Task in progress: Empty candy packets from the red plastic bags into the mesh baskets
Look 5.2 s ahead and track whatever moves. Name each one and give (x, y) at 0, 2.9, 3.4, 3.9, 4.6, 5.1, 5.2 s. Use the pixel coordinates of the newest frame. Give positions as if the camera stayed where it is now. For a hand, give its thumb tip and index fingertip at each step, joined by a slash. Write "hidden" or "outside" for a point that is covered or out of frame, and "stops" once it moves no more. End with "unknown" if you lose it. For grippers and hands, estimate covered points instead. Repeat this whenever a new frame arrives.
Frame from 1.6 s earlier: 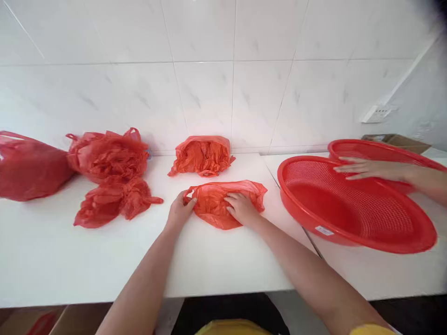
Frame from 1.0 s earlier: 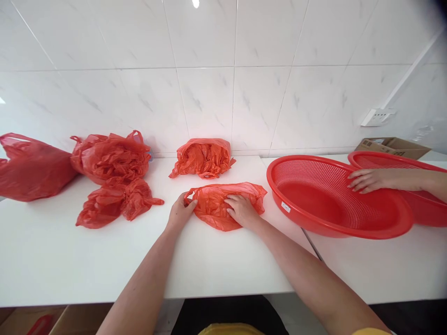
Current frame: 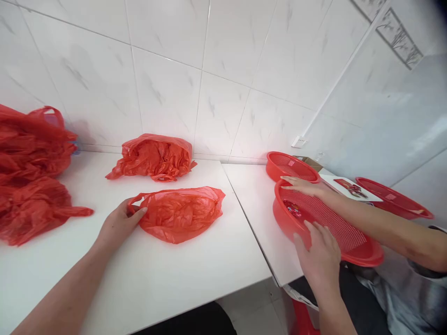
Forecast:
dark red and yellow candy packet: (293, 208) hidden (268, 175) (189, 205) (190, 215) stops

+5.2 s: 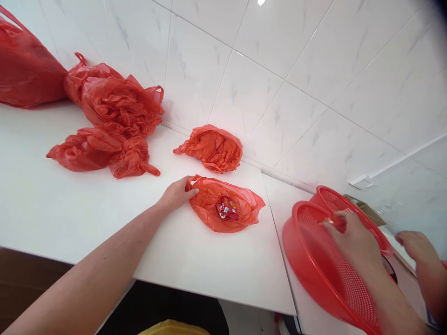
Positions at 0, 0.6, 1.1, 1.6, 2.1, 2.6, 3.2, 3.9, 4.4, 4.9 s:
dark red and yellow candy packet: (226, 208) (226, 208) (226, 208) (226, 208) (226, 208) (222, 204) (232, 200) (215, 184) stops
red candy packet with nut pattern: (333, 221) (234, 198) hidden hidden hidden hidden hidden (225, 207) (228, 201) (221, 194)
left hand: (198, 189)/(196, 182) (202, 183)/(203, 169) (224, 199)/(227, 190) (217, 198)/(220, 188) (219, 196)/(219, 187) (219, 192)/(226, 185) (229, 207)/(229, 184) (215, 187)/(215, 172) (212, 184)/(210, 169) (211, 183)/(212, 173)
right hand: (324, 225)/(331, 221) (235, 197)/(236, 190) (245, 200)/(241, 197) (252, 203)/(244, 196) (266, 197)/(262, 193) (227, 208)/(226, 196) (245, 196)/(240, 192) (224, 211)/(225, 201) (238, 207)/(230, 197) (228, 197)/(222, 193)

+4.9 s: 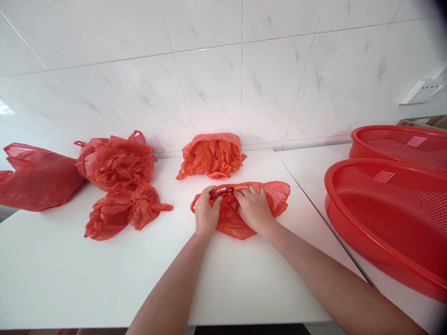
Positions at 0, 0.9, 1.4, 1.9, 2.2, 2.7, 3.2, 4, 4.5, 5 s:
red candy packet with nut pattern: (234, 202) (236, 203) (238, 196) (245, 195) (246, 197) (243, 207) stops
left hand: (218, 197)/(214, 186) (217, 197)/(212, 192) (216, 197)/(212, 191) (218, 197)/(208, 184) (218, 197)/(208, 184) (217, 196)/(205, 184) (219, 197)/(210, 185) stops
right hand: (243, 201)/(235, 200) (242, 201)/(237, 197) (246, 194)/(240, 198) (253, 191)/(247, 188) (254, 192)/(248, 191) (249, 195)/(244, 193) (256, 200)/(246, 199) (259, 202)/(245, 190) (263, 199)/(249, 186) (260, 197)/(248, 189)

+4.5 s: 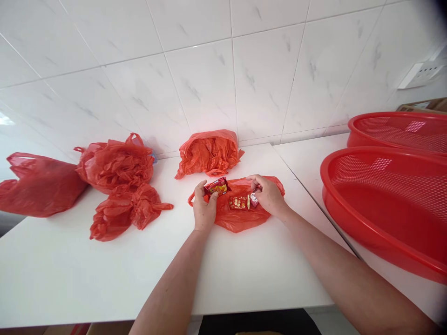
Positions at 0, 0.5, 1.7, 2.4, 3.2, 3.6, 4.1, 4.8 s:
dark red and yellow candy packet: (217, 186) (218, 187) (219, 187) (235, 195) (231, 196) (226, 192) (219, 188) (217, 188)
left hand: (215, 193)/(206, 181) (216, 194)/(206, 182) (216, 194)/(208, 182) (229, 201)/(224, 185) (226, 198)/(222, 184) (219, 195)/(223, 190) (216, 191)/(213, 183) (213, 191)/(210, 183)
right hand: (261, 193)/(246, 181) (257, 191)/(245, 184) (258, 200)/(243, 193) (237, 199)/(238, 196) (236, 203)/(234, 191) (247, 195)/(239, 190) (241, 207)/(237, 199) (243, 201)/(238, 196)

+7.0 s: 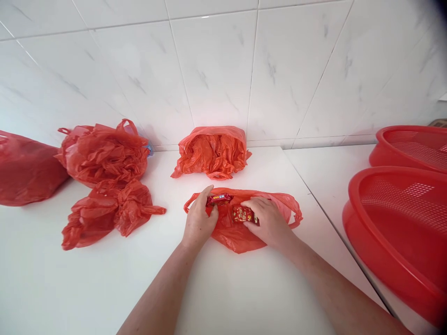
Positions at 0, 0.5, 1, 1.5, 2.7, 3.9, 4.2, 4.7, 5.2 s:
left hand: (213, 207)/(213, 187) (214, 204)/(216, 192) (215, 204)/(216, 192) (216, 204)/(216, 192) (205, 216)/(220, 207) (215, 207)/(217, 202) (217, 208)/(220, 204) (223, 209)/(222, 209) (221, 209)/(222, 205)
right hand: (249, 220)/(241, 208) (248, 218)/(241, 207) (267, 207)/(260, 205) (265, 214)/(255, 201) (265, 202)/(258, 196) (248, 221)/(237, 208) (252, 219)/(240, 207) (250, 214)/(243, 204) (254, 212)/(251, 204)

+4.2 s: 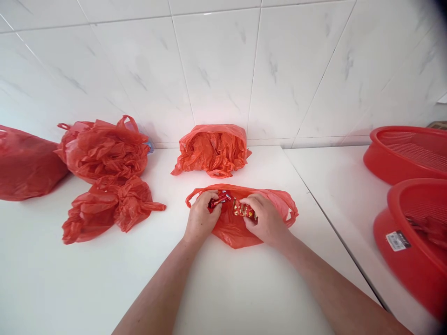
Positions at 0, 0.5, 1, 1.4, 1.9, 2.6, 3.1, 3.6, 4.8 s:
right hand: (251, 216)/(240, 204) (249, 211)/(243, 202) (253, 210)/(250, 202) (256, 215)/(248, 200) (265, 210)/(250, 194) (260, 208)/(245, 195) (256, 207)/(252, 201) (260, 209)/(249, 196) (260, 211)/(248, 195)

